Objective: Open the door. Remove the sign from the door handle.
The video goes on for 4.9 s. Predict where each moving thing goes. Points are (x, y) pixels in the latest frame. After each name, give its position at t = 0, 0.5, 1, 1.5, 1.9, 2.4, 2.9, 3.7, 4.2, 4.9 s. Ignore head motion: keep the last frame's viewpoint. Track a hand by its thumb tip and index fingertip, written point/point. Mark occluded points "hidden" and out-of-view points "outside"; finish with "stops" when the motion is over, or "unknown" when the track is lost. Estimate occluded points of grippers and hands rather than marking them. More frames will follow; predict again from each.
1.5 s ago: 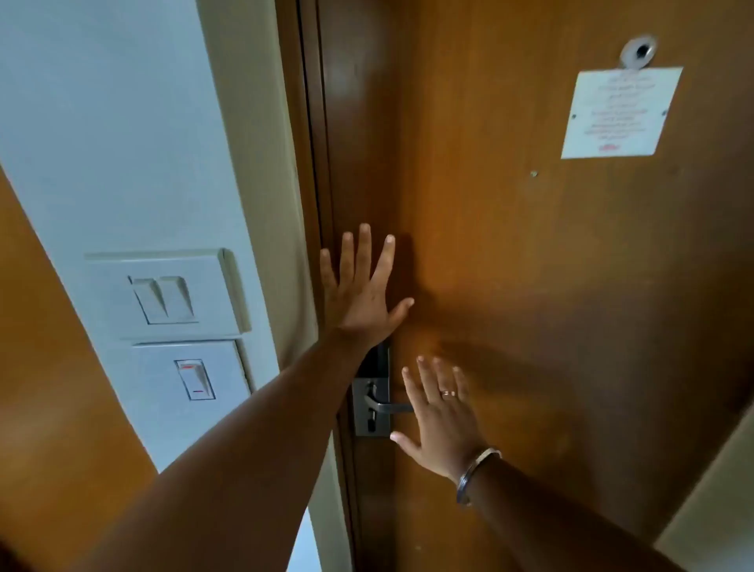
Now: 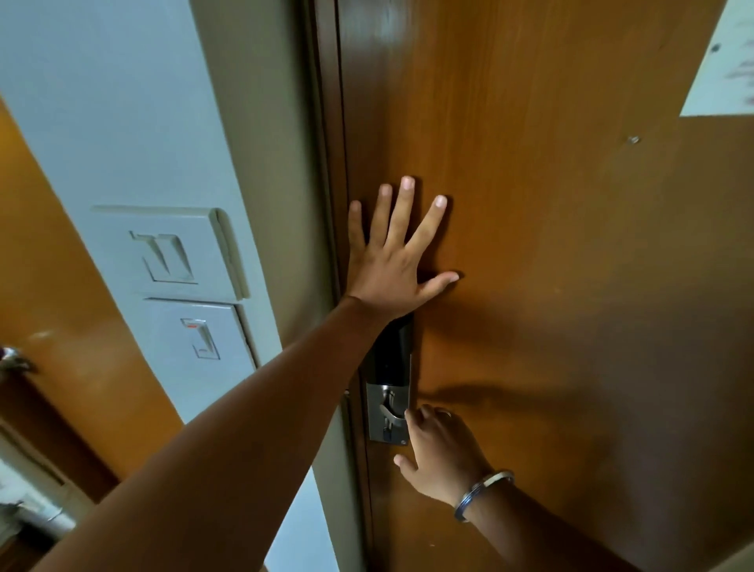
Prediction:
brown wooden door: (542, 283) (564, 340) (580, 485) hidden hidden hidden hidden hidden hidden outside
white do-not-disturb door hanger sign: hidden hidden hidden hidden outside outside outside outside outside (247, 556)
left hand: (454, 272)/(433, 193) (441, 314)/(432, 241) (331, 523)/(337, 418) outside outside unknown
right hand: (391, 450)/(403, 413) (385, 512)/(403, 470) outside unknown

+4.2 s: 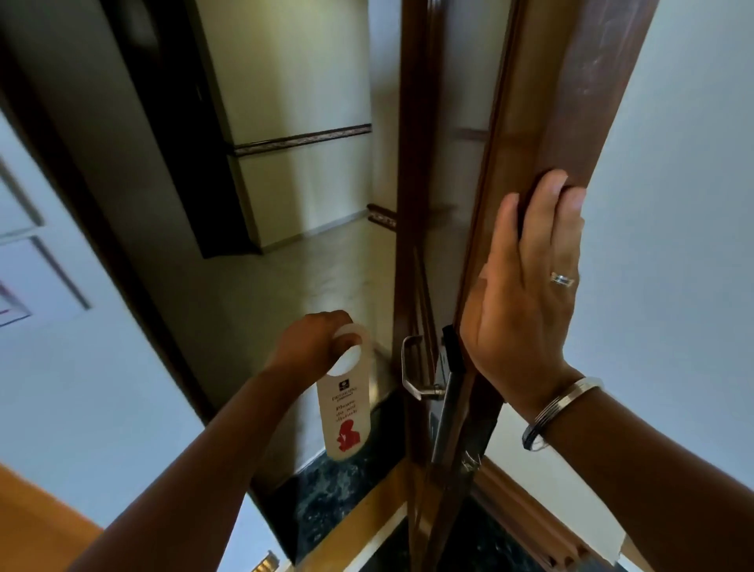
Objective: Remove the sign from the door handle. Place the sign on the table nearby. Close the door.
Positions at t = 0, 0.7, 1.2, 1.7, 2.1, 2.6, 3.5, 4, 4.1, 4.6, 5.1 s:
brown wooden door: (471, 248) (358, 236) (326, 277) (326, 277) (326, 277) (326, 277) (326, 277) (353, 79) (339, 57) (284, 45) (289, 63)
white do-not-disturb door hanger sign: (345, 395) (190, 408) (230, 452) (381, 487) (486, 468) (529, 496) hidden hidden hidden hidden hidden
left hand: (357, 333)/(349, 341) (116, 340)/(90, 318) (109, 436)/(76, 409) (323, 473)/(325, 479) (453, 417)/(438, 415) (506, 430)/(495, 419) (404, 342)/(378, 306) (248, 207)/(188, 131) (232, 204)/(170, 122) (208, 199)/(152, 118) (202, 191)/(142, 113)
right hand: (508, 253)/(522, 190) (251, 487)/(273, 402) (291, 452)/(295, 449) (428, 442)/(423, 451) (538, 438)/(537, 443) (581, 482)/(579, 494) (437, 340)/(427, 309) (260, 198)/(255, 136) (240, 188)/(239, 117) (227, 185)/(220, 111) (229, 184)/(218, 121)

